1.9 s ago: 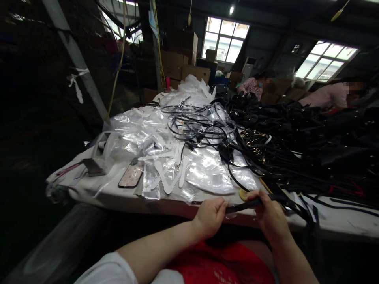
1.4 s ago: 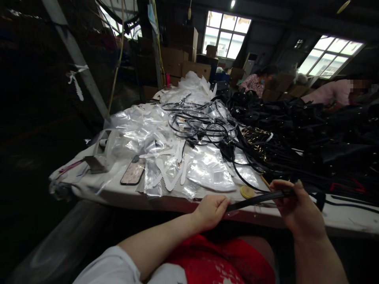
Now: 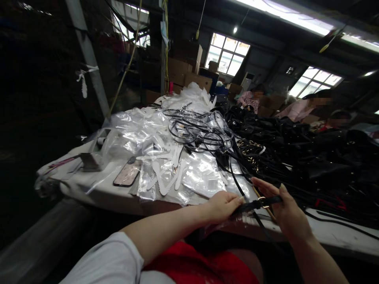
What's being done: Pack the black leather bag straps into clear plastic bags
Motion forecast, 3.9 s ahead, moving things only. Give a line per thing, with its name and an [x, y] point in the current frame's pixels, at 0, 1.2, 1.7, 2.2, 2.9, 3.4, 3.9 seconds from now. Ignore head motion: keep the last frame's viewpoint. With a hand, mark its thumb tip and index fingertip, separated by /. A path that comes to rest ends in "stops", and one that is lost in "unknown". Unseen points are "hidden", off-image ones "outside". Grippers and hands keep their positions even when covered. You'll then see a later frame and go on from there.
black leather strap: [258, 204] [248, 205] [255, 203] [246, 195] [253, 194] [291, 159] [299, 143]
clear plastic bag: [224, 222] [239, 210] [236, 213] [233, 211] [234, 203] [255, 176] [245, 183]
left hand: [244, 199]/[240, 214] [241, 195]/[241, 209] [241, 199]/[240, 214] [236, 194]/[241, 208] [237, 190]/[241, 194] [275, 155]/[274, 152] [298, 137]/[296, 141]
right hand: [280, 186]/[256, 181] [260, 188]/[249, 189] [240, 199]/[227, 192] [252, 186]/[238, 177] [272, 169]/[257, 160] [335, 123]/[302, 128] [372, 94]/[326, 105]

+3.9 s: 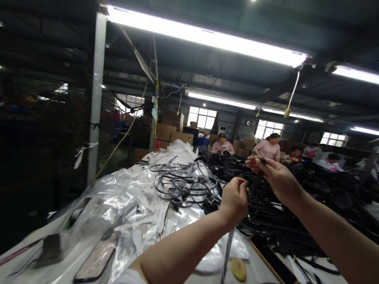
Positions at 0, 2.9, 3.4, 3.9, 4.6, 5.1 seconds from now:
black leather strap: [255, 185] hidden [186, 185] hidden hidden hidden
clear plastic bag: [232, 235] hidden [189, 183] hidden hidden hidden
clear plastic bag: hidden hidden [191, 242] [191, 242] [189, 251] [178, 251]
left hand: [246, 181]/[249, 185] [155, 273]/[160, 269] [158, 281]/[164, 283] [165, 282]/outside outside [162, 283]/outside

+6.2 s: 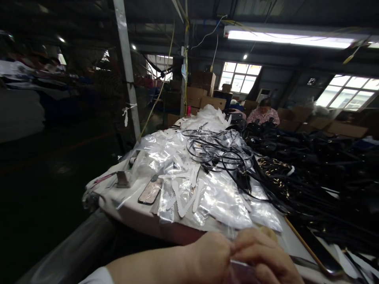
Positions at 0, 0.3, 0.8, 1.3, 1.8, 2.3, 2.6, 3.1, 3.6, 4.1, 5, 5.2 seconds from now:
clear plastic bag: [240, 269] [199, 239] [239, 248] [241, 258] [250, 258] [238, 242] [240, 250] [239, 251] [234, 250] [235, 252] [224, 239] [223, 238]
right hand: [249, 266]/[231, 260] [214, 271]/[210, 265] [253, 262]/[248, 248] [251, 265]/[243, 259] [257, 251]/[254, 253] [263, 238]/[258, 231] [245, 244]/[241, 235] [241, 248]/[244, 260] [236, 253]/[233, 253] [238, 253]/[236, 260] [255, 203]/[251, 199] [259, 196]/[261, 200]

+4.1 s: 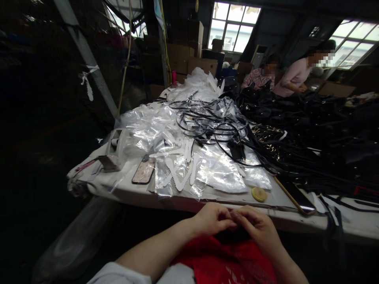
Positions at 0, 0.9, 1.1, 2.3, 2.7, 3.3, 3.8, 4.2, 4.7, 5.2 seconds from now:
clear plastic bag: [232, 215] [222, 205] [221, 205] [234, 230] [244, 272] [280, 280] [262, 240] [262, 242] [270, 244] [266, 238]
black leather strap: hidden [249, 163] [254, 161] [301, 186] outside [283, 259] [301, 246] [303, 255] [295, 254] [296, 246]
left hand: [236, 226]/[236, 229] [227, 212]/[219, 217] [226, 211]/[218, 216] [242, 237]/[237, 245] outside/[243, 283] outside [260, 246]/[258, 245] [253, 245]/[252, 244] [265, 241]/[263, 250] [264, 233]/[257, 241]
right hand: [235, 215]/[233, 220] [249, 169]/[245, 166] [254, 163]/[255, 166] [349, 149]/[333, 156] unknown

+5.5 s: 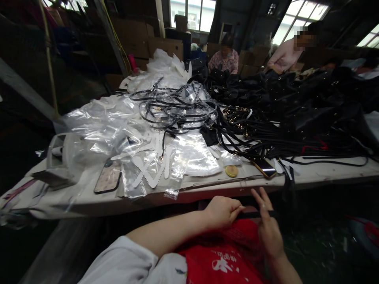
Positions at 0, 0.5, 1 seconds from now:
black leather strap: [256, 214] [236, 235] [233, 230]
right hand: [265, 207]/[255, 192] [220, 241]/[210, 240] [214, 228]/[202, 237]

